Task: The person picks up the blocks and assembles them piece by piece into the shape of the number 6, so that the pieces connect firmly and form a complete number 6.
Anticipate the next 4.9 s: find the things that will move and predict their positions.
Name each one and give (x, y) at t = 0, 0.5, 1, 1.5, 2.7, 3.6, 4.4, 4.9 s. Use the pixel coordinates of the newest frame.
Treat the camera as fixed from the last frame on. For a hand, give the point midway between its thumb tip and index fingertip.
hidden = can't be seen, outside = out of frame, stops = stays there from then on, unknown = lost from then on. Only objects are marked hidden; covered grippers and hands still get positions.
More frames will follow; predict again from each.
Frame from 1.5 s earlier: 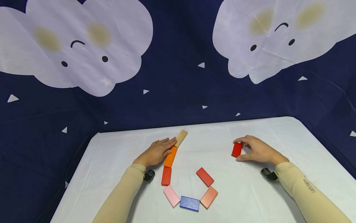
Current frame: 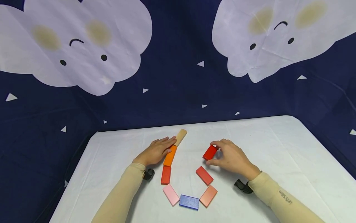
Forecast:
red block: (210, 153) (201, 156) (191, 161) (185, 163) (178, 164) stops
red block: (204, 175) (204, 175) (204, 175) (204, 175) (204, 175) (204, 175) (203, 173) (199, 169)
right hand: (210, 155) (200, 158) (191, 162) (185, 165) (180, 165) (197, 161) (201, 175) (198, 170)

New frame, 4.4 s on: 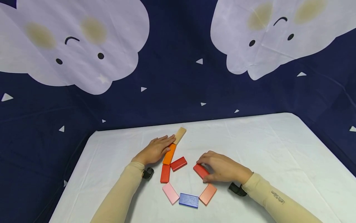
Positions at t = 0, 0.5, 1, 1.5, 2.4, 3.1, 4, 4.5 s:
red block: (202, 172) (198, 167) (196, 165) stops
salmon-colored block: (208, 194) (208, 194) (208, 194) (208, 194) (207, 193) (204, 185) (203, 187) hidden
right hand: (201, 174) (198, 169) (195, 167) (197, 165) (206, 194) (203, 185) (197, 193) (191, 204)

